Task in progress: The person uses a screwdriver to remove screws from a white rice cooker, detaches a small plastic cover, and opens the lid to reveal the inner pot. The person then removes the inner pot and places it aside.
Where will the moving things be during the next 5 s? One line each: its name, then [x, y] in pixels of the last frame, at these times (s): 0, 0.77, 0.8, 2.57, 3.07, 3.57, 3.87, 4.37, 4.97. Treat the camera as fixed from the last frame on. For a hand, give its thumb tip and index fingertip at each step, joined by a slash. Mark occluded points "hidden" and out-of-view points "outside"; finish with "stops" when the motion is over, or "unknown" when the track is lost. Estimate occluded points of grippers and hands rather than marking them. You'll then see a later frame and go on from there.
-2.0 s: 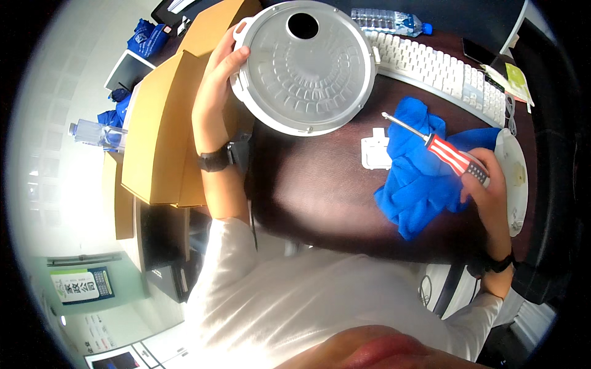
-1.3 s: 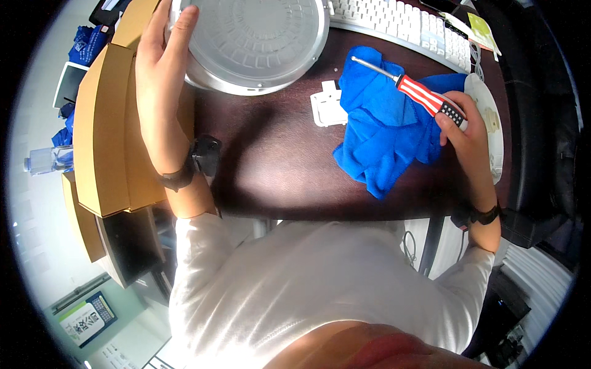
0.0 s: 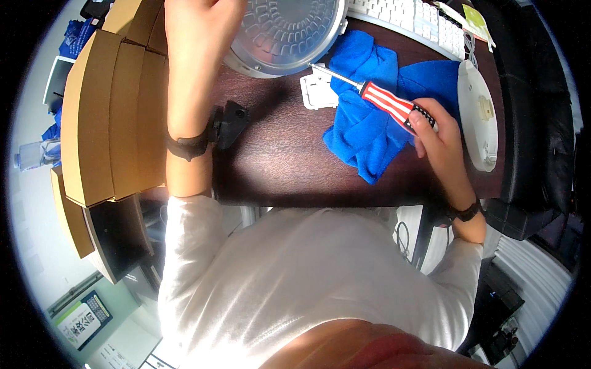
white rice cooker with grey lid: [282, 30] [249, 16] [246, 15] [205, 34] [183, 40] [171, 39] [171, 39] [176, 36] [184, 36]
stars-and-stripes screwdriver: [382, 100] [369, 56] [366, 52] hidden outside outside outside outside outside
left hand: outside outside outside [150, 43]/[150, 23] [193, 18]/outside outside [224, 13]/outside [227, 59]/outside [217, 47]/outside
right hand: [411, 113]/[408, 114] [390, 77]/[408, 55] [390, 74]/[408, 51] unknown

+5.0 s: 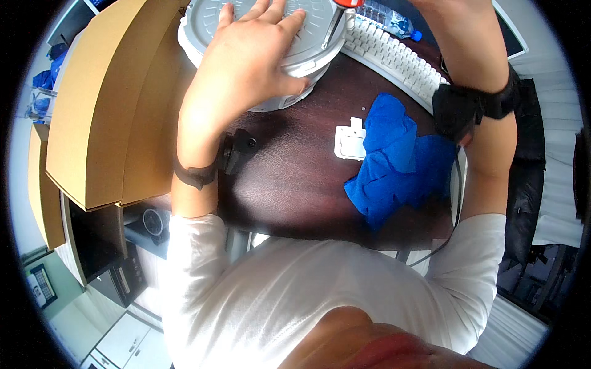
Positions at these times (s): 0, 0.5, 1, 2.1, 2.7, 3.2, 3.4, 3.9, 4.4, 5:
white rice cooker with grey lid: [266, 46] [268, 43] [265, 46] [260, 34] [265, 33] [247, 42] [253, 39] [249, 41] [245, 43] [259, 36]
stars-and-stripes screwdriver: [346, 5] outside [343, 1] outside outside outside outside outside outside outside
left hand: [290, 74]/[301, 10] [294, 73]/[306, 7] [290, 71]/[302, 8] [289, 74]/[294, 9] [289, 75]/[294, 10] [280, 76]/[283, 12] [286, 74]/[290, 10] unknown

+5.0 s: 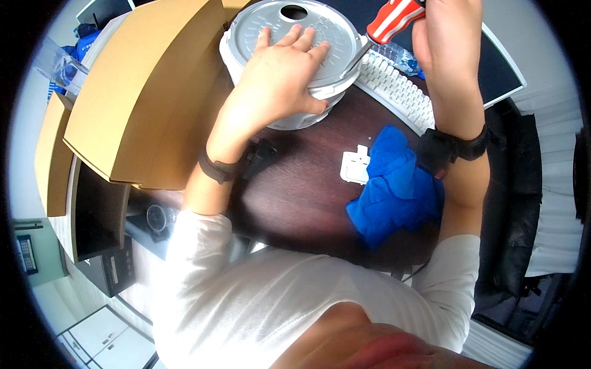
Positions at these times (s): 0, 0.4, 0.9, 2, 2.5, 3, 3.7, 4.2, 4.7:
stars-and-stripes screwdriver: [392, 20] [384, 14] [377, 16] [376, 9] [385, 20] [384, 19] [385, 15] [407, 19] [398, 17]

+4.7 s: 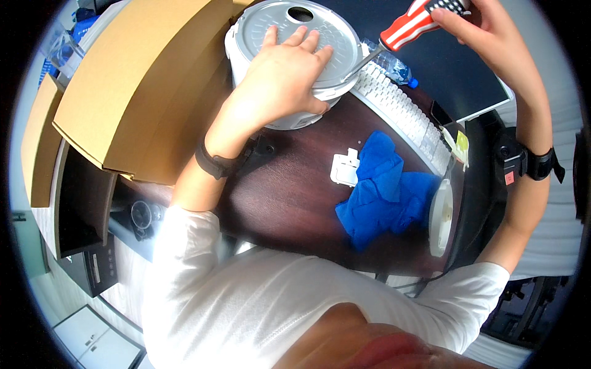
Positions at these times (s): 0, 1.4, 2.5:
stars-and-stripes screwdriver: [404, 29] [464, 101] [424, 201]
left hand: [315, 95]/[328, 45] [372, 94]/[372, 90] [340, 135]/[337, 129]
right hand: [432, 12]/outside [502, 117]/[499, 98] [435, 221]/[419, 208]

